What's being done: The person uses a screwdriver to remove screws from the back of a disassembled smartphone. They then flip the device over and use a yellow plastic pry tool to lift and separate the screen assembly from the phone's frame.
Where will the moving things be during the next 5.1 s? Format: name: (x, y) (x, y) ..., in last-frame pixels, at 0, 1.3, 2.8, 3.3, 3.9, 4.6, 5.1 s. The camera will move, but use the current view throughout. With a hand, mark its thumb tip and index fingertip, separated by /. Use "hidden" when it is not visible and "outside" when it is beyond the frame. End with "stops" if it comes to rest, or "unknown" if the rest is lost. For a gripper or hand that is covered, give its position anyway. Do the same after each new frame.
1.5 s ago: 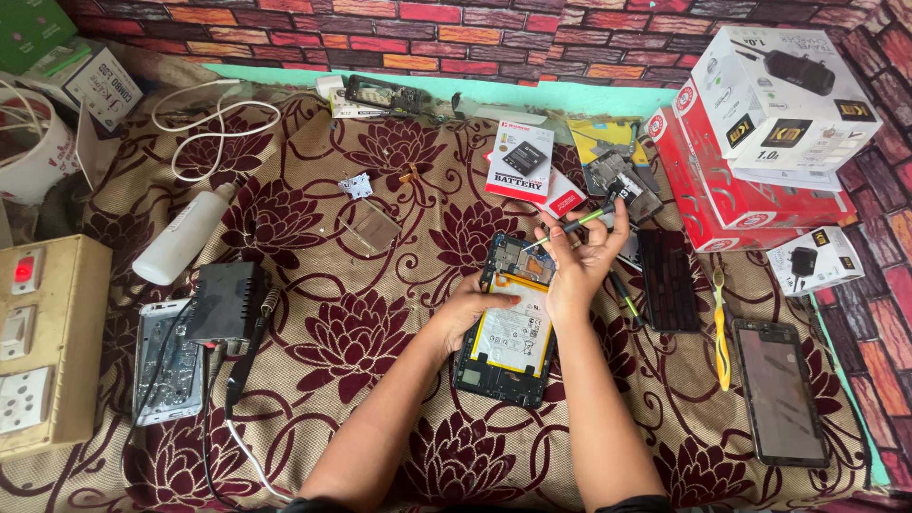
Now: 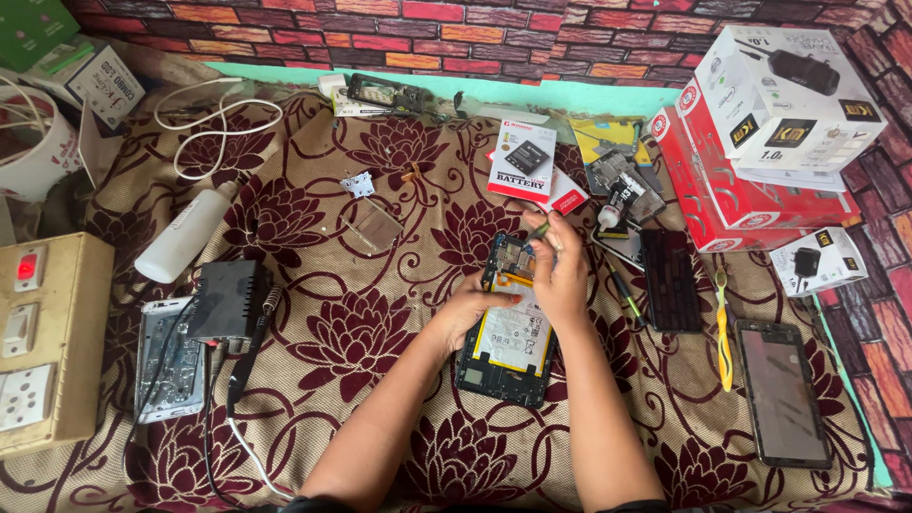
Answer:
green and black precision screwdriver: (542, 231) (557, 230) (570, 244) (552, 248) (540, 248) (529, 250) (550, 237)
right hand: (538, 241)/(552, 215) (552, 242)/(578, 222) (551, 249)/(591, 242) (544, 252)/(572, 247) (537, 253)/(562, 246) (521, 249)/(532, 246) (541, 244)/(563, 228)

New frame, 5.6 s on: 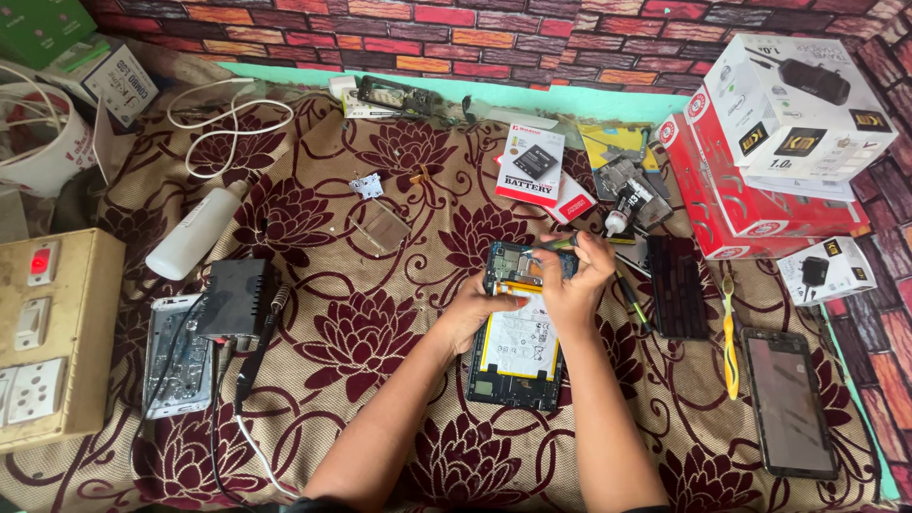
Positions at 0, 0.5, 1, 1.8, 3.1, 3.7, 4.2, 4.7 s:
opened smartphone with exposed battery: (519, 326) (520, 326) (518, 324) (518, 324) (492, 287) (503, 303) stops
green and black precision screwdriver: (576, 242) (576, 243) (564, 239) (551, 247) (580, 252) (580, 266) (566, 269) (579, 263)
left hand: (519, 308)/(521, 281) (521, 307)/(523, 281) (520, 305)/(523, 280) (518, 305)/(522, 280) (480, 265)/(475, 246) (498, 279)/(497, 260) stops
right hand: (546, 249)/(582, 238) (546, 246)/(591, 237) (547, 248)/(573, 240) (545, 249)/(563, 246) (571, 264)/(574, 261) (566, 283)/(571, 277) (563, 277)/(570, 262) (570, 271)/(576, 267)

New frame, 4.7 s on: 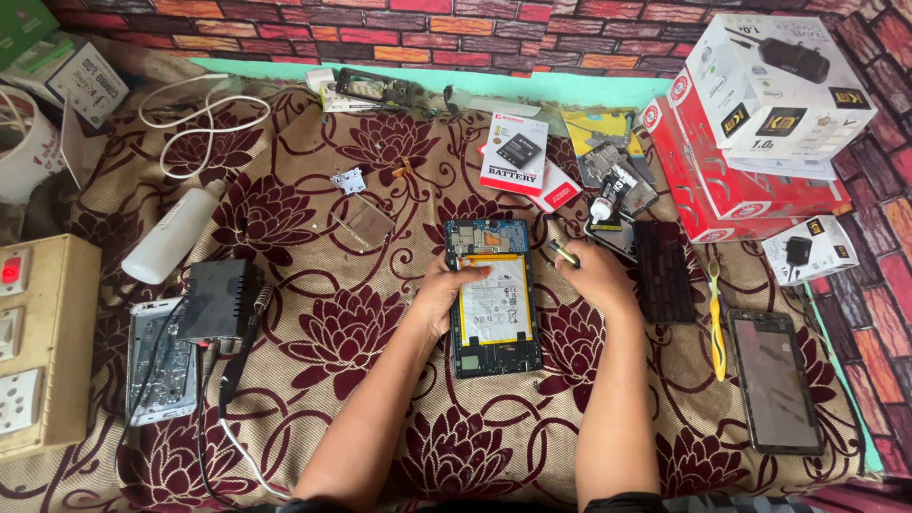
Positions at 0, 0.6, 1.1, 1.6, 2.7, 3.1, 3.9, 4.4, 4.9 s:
opened smartphone with exposed battery: (493, 298) (493, 298) (493, 296) (500, 306) (508, 315) (510, 328) (515, 337) stops
green and black precision screwdriver: (566, 255) (556, 260) (565, 241) (565, 220) (544, 231) (522, 242) (526, 240) (528, 243) (566, 225)
left hand: (486, 274)/(482, 255) (488, 276)/(482, 256) (487, 274)/(482, 254) (498, 285)/(500, 263) (508, 296)/(515, 272) (514, 308)/(522, 286) (518, 319)/(525, 293) stops
right hand: (557, 263)/(564, 259) (549, 265)/(558, 262) (561, 246)/(572, 249) (548, 224)/(550, 225) (531, 234)/(537, 225) (515, 246)/(522, 235) (515, 247)/(521, 236) (512, 249)/(518, 239) (546, 225)/(543, 220)

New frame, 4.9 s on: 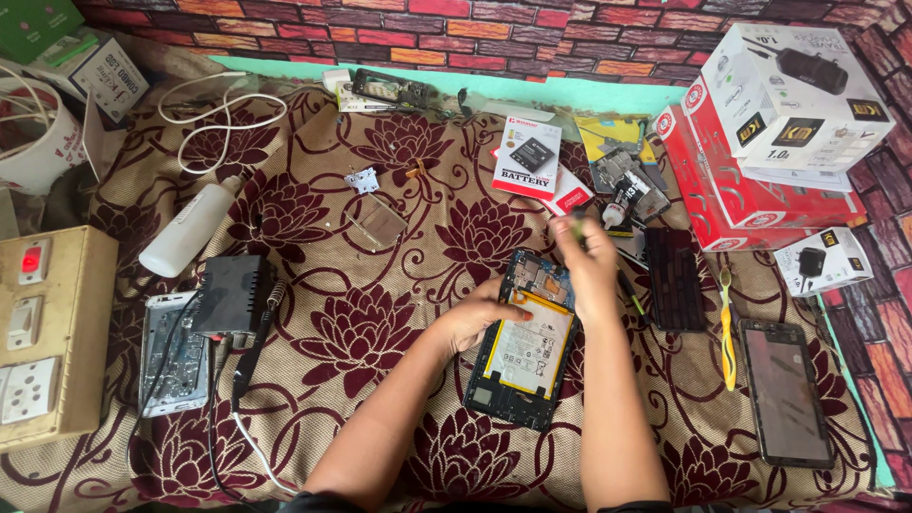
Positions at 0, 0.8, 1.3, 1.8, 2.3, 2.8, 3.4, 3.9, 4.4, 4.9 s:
green and black precision screwdriver: (577, 228) (576, 226) (574, 226) (574, 227) (574, 227) (574, 226) (572, 227) (569, 230) (551, 233) (564, 241)
right hand: (558, 228)/(555, 223) (562, 226)/(615, 195) (556, 226)/(612, 196) (557, 225)/(614, 197) (556, 225)/(614, 197) (556, 227)/(615, 198) (554, 227)/(616, 198) (547, 236)/(609, 208) (546, 243)/(573, 225) (542, 237)/(580, 226)

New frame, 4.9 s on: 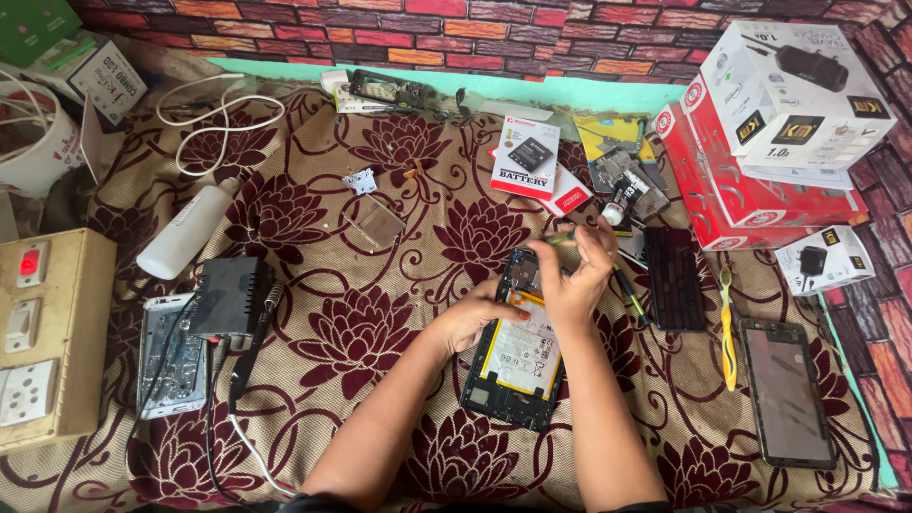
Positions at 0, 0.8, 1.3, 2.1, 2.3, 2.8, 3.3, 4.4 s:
right hand: (540, 237)/(577, 225) (590, 223)/(631, 210) (575, 227)/(613, 209) (579, 227)/(617, 209) (581, 227)/(618, 210) (584, 224)/(618, 210) (583, 225)/(618, 211) (546, 242)/(573, 221)

